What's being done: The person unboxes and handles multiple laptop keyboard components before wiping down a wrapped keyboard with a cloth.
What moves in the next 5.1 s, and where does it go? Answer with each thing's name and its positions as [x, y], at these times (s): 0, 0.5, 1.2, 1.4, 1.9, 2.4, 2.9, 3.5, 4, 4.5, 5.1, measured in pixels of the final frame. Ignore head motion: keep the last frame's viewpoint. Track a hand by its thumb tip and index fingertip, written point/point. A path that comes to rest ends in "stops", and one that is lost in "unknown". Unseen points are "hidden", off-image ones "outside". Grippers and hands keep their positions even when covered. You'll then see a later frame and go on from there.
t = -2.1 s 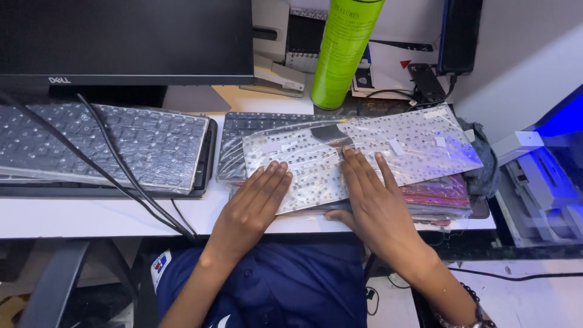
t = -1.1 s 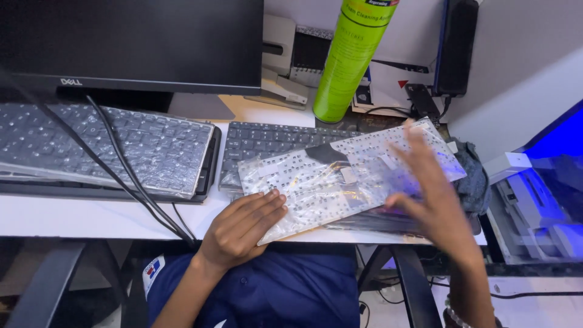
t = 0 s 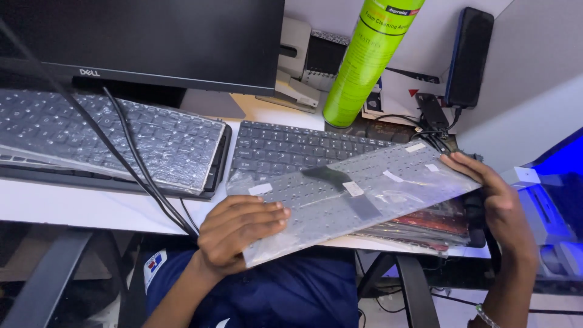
plastic-wrapped laptop keyboard with silver back: [351, 198] [342, 193] [296, 152] [275, 163] [274, 166] [137, 149] [61, 139] [93, 143] stops
dark blue smartphone: [470, 57] [470, 57] [470, 57] [470, 57] [470, 57] [470, 57] [470, 57] [470, 57] [461, 53] stops
pair of black cables: [137, 173] [137, 173] [137, 173] [137, 173] [116, 163] [110, 158] [111, 153] [123, 159] [125, 161] stops
left hand: [257, 259]/[283, 226] [229, 184]/[227, 174] [101, 173]/[103, 169] [142, 177]/[139, 190] [137, 169]/[152, 197] [133, 166]/[149, 196] [142, 170]/[157, 195] [126, 173]/[162, 185] [123, 176]/[163, 186] stops
right hand: [498, 198]/[461, 151] [479, 176]/[453, 155] [409, 152]/[398, 137] [385, 161]/[375, 154] [379, 176]/[391, 190] [252, 157]/[265, 182] [193, 147]/[209, 163] [517, 19]/[504, 44] [441, 89]/[484, 64] [432, 66]/[461, 64] [438, 64]/[466, 73]

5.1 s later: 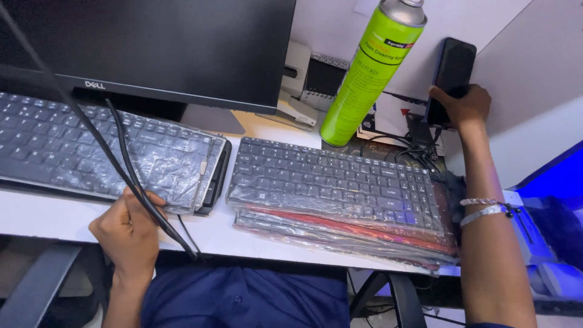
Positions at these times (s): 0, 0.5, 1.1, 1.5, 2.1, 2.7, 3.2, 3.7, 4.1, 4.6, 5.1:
plastic-wrapped black laptop keyboard: [335, 185] [335, 185] [335, 185] [339, 197] [332, 195] [337, 209] [353, 205] [337, 214] [335, 207] [349, 206] [344, 203]
dark gray cloth: [454, 196] [454, 196] [462, 209] [462, 211] [556, 208] [402, 180] [293, 205] [365, 199] [336, 180] [271, 240] [320, 200]
left hand: [125, 191]/[163, 200] [91, 227]/[143, 244] [254, 224]/[239, 198] [251, 223]/[238, 196] [255, 223]/[233, 201] [283, 262]/[260, 188] [287, 256]/[259, 194] [290, 257]/[252, 211] [291, 255]/[254, 207] [255, 227]/[252, 196] [290, 254]/[256, 205]
right hand: [429, 90]/[455, 99] [461, 148]/[468, 135] [462, 215]/[473, 194] [459, 217]/[466, 193] outside [407, 186]/[416, 162] [289, 231]/[288, 193] [373, 203]/[379, 183] [340, 187]/[350, 175] [260, 266]/[269, 242] [345, 175]/[349, 167]

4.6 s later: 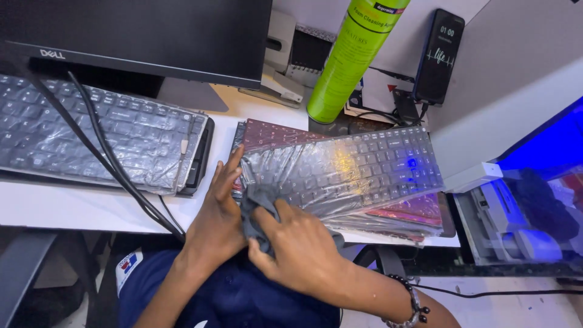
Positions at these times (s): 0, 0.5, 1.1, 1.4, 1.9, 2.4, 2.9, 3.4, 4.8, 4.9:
plastic-wrapped black laptop keyboard: [342, 176] [339, 175] [339, 176] [339, 175] [339, 172] [339, 172] [336, 172] [327, 173] [340, 176] [340, 176]
dark gray cloth: [264, 214] [325, 167] [317, 154] [261, 188] [261, 193] [287, 162] [326, 178] [395, 146] [420, 141] [420, 142]
left hand: [246, 205]/[243, 171] [283, 230]/[247, 182] [285, 225]/[247, 183] [283, 225]/[252, 164] [284, 226]/[245, 175] [287, 225]/[247, 172] [286, 227]/[249, 173] [284, 225]/[244, 181] [289, 227]/[250, 181] [289, 227]/[250, 182]
right hand: [253, 242]/[261, 219] [335, 148]/[339, 141] [309, 170]/[325, 123] [259, 209]/[249, 179] [261, 219]/[250, 204] [295, 181]/[281, 165] [336, 193]/[325, 188] [387, 149]/[383, 136] [412, 141]/[423, 136] [411, 139]/[424, 135]

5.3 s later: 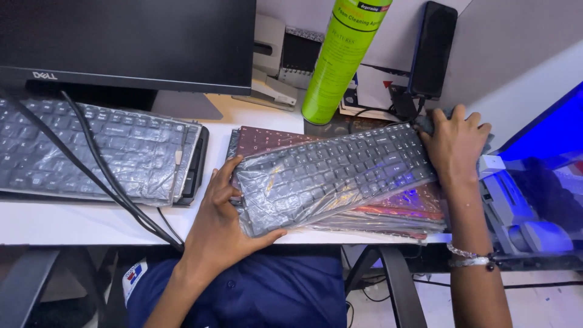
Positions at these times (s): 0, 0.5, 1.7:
dark gray cloth: [446, 132] [402, 140] [386, 166]
left hand: [284, 235]/[240, 183] [283, 237]/[240, 175] [283, 236]/[237, 169]
right hand: [419, 129]/[437, 121] [399, 136]/[408, 115] [381, 192]/[385, 166]

